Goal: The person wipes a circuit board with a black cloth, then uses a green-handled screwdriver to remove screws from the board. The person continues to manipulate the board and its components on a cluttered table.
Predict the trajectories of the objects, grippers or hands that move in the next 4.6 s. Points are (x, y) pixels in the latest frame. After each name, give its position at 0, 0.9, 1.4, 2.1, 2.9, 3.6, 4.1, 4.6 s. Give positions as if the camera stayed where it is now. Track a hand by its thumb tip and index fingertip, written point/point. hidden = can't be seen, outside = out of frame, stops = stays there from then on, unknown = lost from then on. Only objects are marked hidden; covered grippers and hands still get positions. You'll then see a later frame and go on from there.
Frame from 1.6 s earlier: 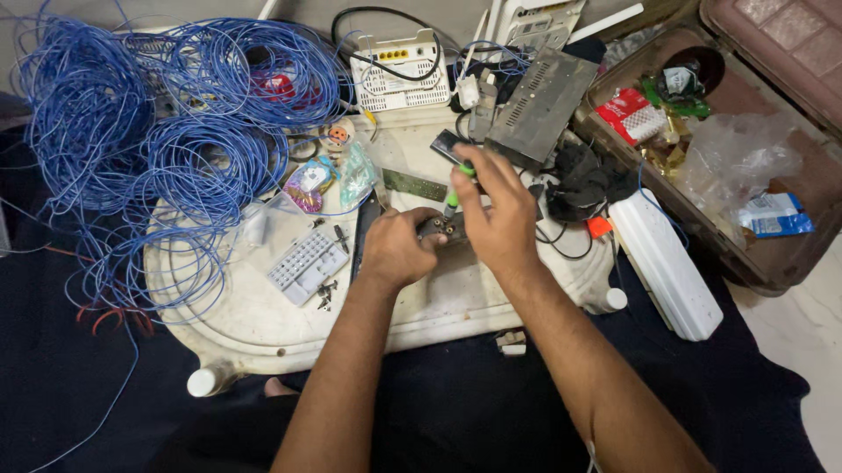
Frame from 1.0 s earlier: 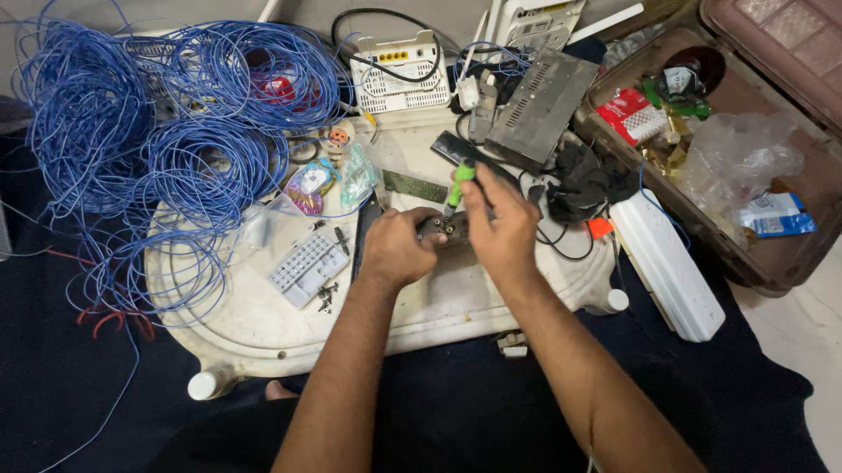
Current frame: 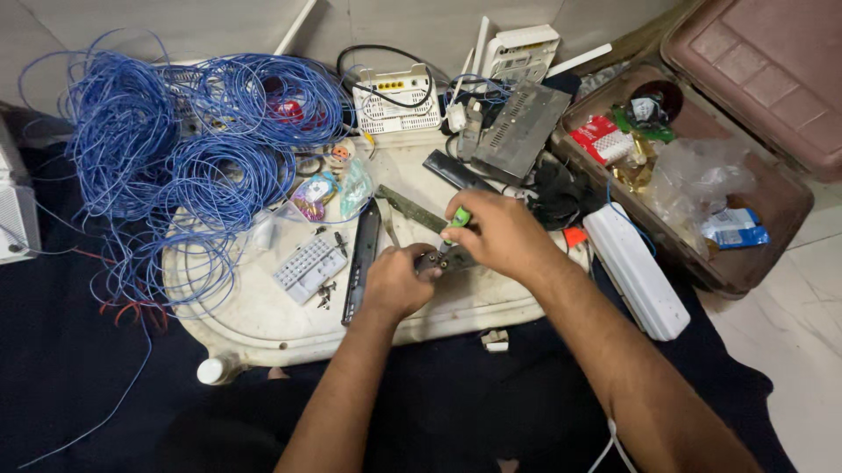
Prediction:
dusty circuit board in metal tray: (458, 256) (451, 262) stops
right hand: (444, 235)/(453, 212) (446, 241)/(444, 216) (443, 222)/(449, 210) (434, 244)/(444, 233) (438, 240)/(450, 204) (439, 236)/(453, 231) (449, 224)/(454, 187) (430, 220)/(439, 199)

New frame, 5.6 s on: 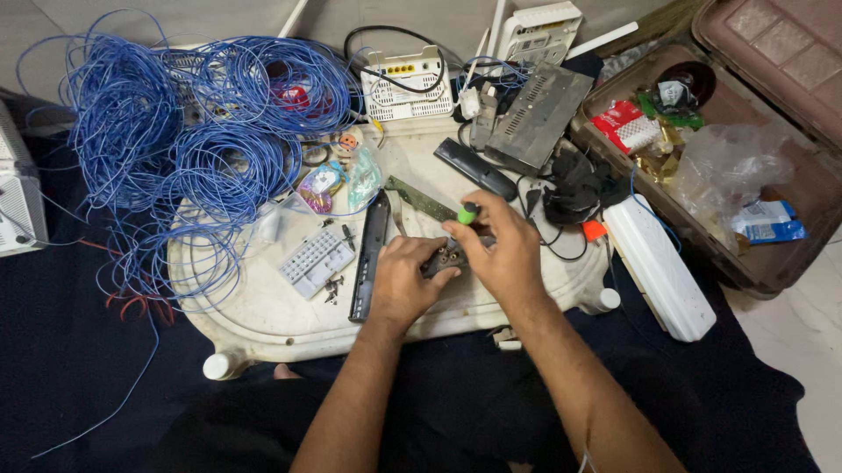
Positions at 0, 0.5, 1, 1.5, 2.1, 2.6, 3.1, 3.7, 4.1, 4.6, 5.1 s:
green-handled screwdriver: (463, 219) (514, 246) (499, 282) (509, 260) (461, 289) (472, 287) (479, 280) (509, 240) (512, 231) (474, 259) (548, 245)
dusty circuit board in metal tray: (459, 254) (475, 254) (456, 254) (458, 258) (460, 260) (467, 262) (468, 265) (457, 267) (458, 267) (463, 269) (475, 266)
left hand: (457, 274)/(445, 240) (462, 278)/(445, 250) (439, 292)/(440, 269) (423, 279)/(422, 263) (413, 306)/(405, 277) (425, 313)/(407, 277) (404, 280)/(397, 266) (418, 290)/(394, 262) (409, 289)/(397, 266) (409, 293)/(406, 271) (468, 300)/(458, 279)
right hand: (453, 223)/(469, 197) (530, 216)/(522, 206) (493, 258)/(489, 253) (501, 257)/(501, 254) (445, 308)/(443, 286) (458, 304)/(458, 286) (463, 294)/(460, 278) (489, 230)/(484, 219) (494, 229)/(496, 212) (462, 258)/(464, 244) (527, 250)/(535, 230)

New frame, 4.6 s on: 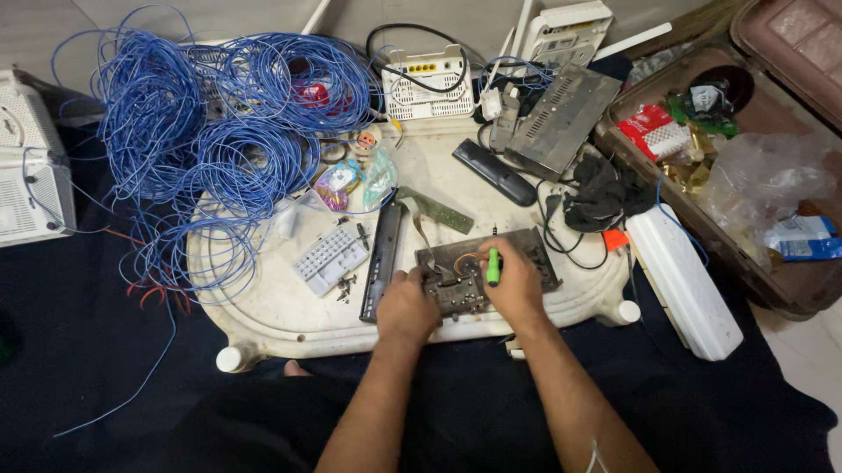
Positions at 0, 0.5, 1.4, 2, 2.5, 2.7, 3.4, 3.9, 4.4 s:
green-handled screwdriver: (493, 263) (571, 252) (539, 265) (557, 247) (552, 253) (547, 256) (547, 260) (562, 248) (557, 251)
dusty circuit board in metal tray: (482, 272) (494, 269) stops
long black plastic front panel: (383, 260) (383, 260) (383, 260) (383, 260) (383, 260) (383, 260) (383, 260) (383, 260) (403, 254)
left hand: (426, 294)/(424, 271) (485, 304)/(476, 282) (487, 313)/(477, 285) (514, 317)/(507, 282) (507, 316)/(510, 276) (498, 314)/(515, 276) (495, 314)/(515, 277) (504, 315)/(517, 280) (392, 274)/(367, 260)
right hand: (481, 261)/(484, 247) (548, 256)/(558, 236) (536, 283)/(528, 252) (538, 258)/(542, 274) (532, 264)/(538, 262) (529, 267)/(530, 262) (530, 269)/(531, 264) (538, 257)/(543, 253) (547, 260)/(560, 248)

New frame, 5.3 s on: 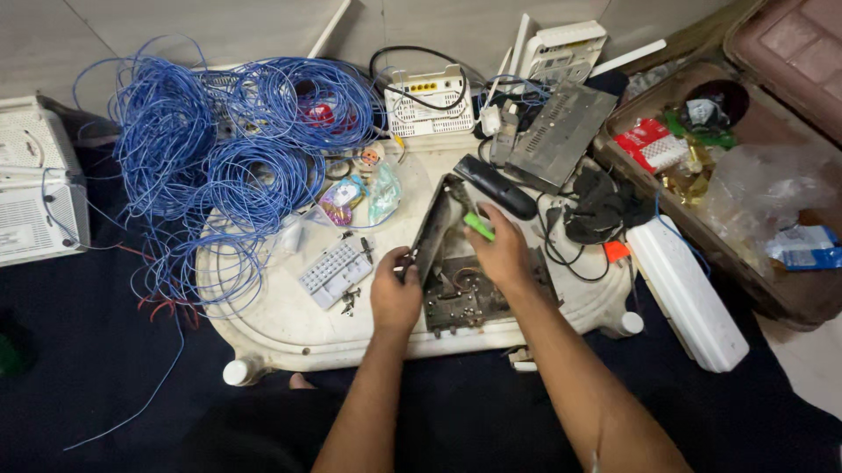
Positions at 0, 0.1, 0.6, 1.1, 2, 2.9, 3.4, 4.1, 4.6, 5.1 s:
green-handled screwdriver: (478, 225) (473, 219) (463, 304) (488, 276) (538, 225) (467, 288) (458, 276) (465, 259) (481, 244) (502, 240)
long black plastic front panel: (430, 233) (429, 229) (441, 229) (414, 230) (444, 252) (439, 246) (424, 218) (442, 229) (458, 240) (455, 237)
narrow green and brown circuit board: (463, 201) (459, 197) (456, 262) (457, 267) (505, 226) (454, 259) (447, 247) (445, 260) (452, 270) (448, 273)
left hand: (412, 269)/(405, 251) (417, 266)/(407, 245) (433, 254)/(428, 234) (430, 278)/(405, 241) (428, 264)/(442, 248) (416, 245)/(457, 261) (428, 252)/(421, 224) (428, 253)/(436, 224) (441, 267)/(459, 253) (418, 258)/(443, 255)
right hand: (470, 232)/(481, 209) (465, 225)/(473, 204) (482, 285)/(445, 252) (477, 277)/(463, 247) (511, 236)/(520, 199) (467, 258)/(464, 254) (452, 276)/(462, 253) (444, 258)/(454, 242) (462, 250)/(478, 223) (480, 252)/(484, 238)

